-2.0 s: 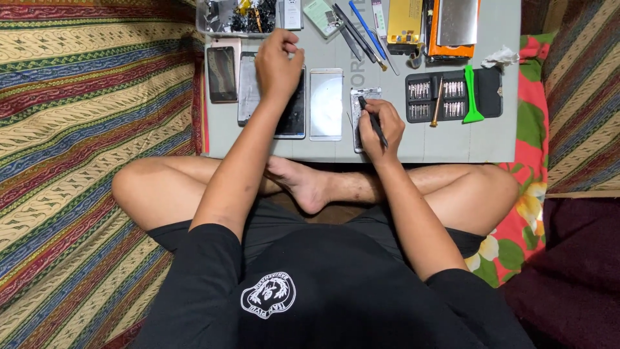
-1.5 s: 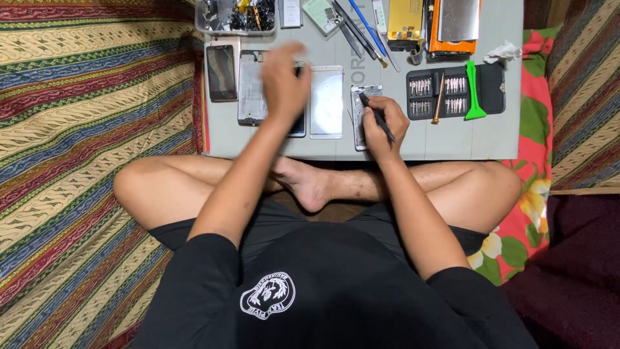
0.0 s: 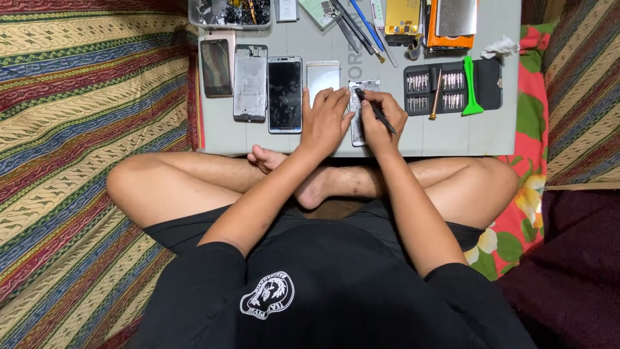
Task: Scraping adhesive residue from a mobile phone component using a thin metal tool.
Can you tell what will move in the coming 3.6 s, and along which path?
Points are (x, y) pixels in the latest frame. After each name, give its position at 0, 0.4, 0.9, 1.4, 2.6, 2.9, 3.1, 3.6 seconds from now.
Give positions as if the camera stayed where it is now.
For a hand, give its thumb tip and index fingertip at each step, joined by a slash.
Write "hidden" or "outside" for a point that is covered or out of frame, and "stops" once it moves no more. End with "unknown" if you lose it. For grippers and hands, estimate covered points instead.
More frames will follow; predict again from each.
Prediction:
thin black metal scraping tool: (376, 111) (382, 100) (394, 87) (394, 82) (392, 86) (391, 86) (392, 86) (392, 80)
right hand: (367, 101)/(366, 100) (370, 96)/(368, 93) (376, 87)/(390, 74) (377, 85)/(389, 76) (376, 85)/(386, 80) (374, 86)/(382, 81) (376, 85)/(384, 81) (377, 82)/(390, 71)

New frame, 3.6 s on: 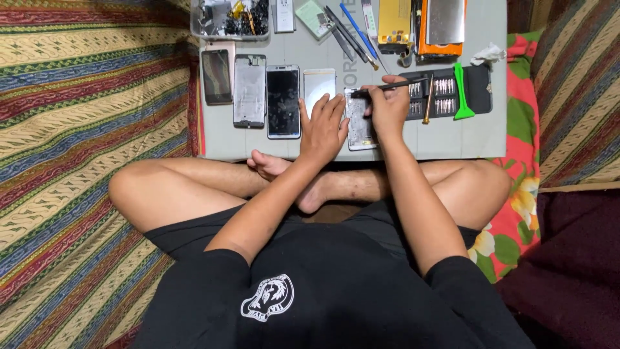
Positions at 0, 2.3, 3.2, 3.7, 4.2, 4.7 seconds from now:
thin black metal scraping tool: (387, 87) (373, 105) (375, 99) (394, 88) (391, 86) (384, 85)
left hand: (349, 118)/(345, 100) (179, 158)/(198, 152) (350, 145)/(348, 98) (360, 145)/(351, 92) (357, 146)/(346, 91) (353, 145)/(346, 93)
right hand: (373, 89)/(385, 79) outside/(604, 6) (372, 112)/(379, 115) (367, 91)/(375, 91) (365, 88)/(371, 90) (366, 87)/(371, 87)

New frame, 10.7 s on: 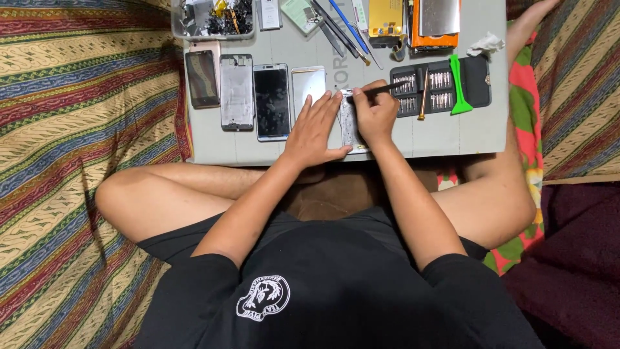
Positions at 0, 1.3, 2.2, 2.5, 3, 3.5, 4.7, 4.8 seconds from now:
thin black metal scraping tool: (380, 89) (380, 86) (389, 84) (378, 100) (329, 120) (294, 132) (380, 105) (382, 106)
left hand: (352, 148)/(341, 95) (352, 147)/(340, 93) (353, 147)/(341, 94) (350, 134)/(347, 100) (367, 100)/(371, 89) (316, 111)/(357, 77) (351, 139)/(342, 97) (351, 139)/(343, 97)
right hand: (357, 90)/(359, 94) (357, 87)/(360, 92) (373, 80)/(371, 85) (361, 91)/(355, 96) (326, 117)/(348, 124) (298, 122)/(318, 113) (377, 99)/(371, 102) (378, 100)/(371, 103)

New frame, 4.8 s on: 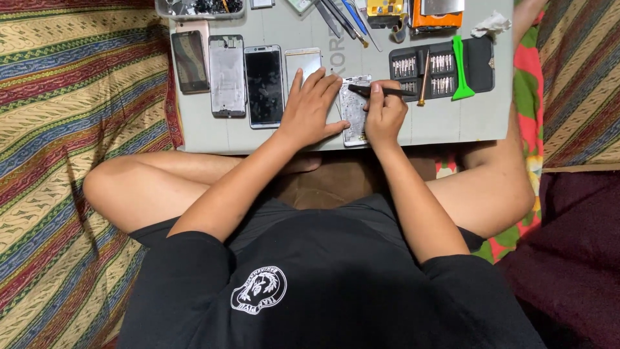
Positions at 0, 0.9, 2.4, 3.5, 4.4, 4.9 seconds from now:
thin black metal scraping tool: (381, 91) (377, 93) (385, 89) (381, 82) (391, 82) (391, 77)
right hand: (376, 85)/(369, 88) (371, 86)/(364, 89) (383, 83)/(374, 86) (376, 78)/(369, 79) (377, 81)/(382, 75) (378, 75)/(388, 71)

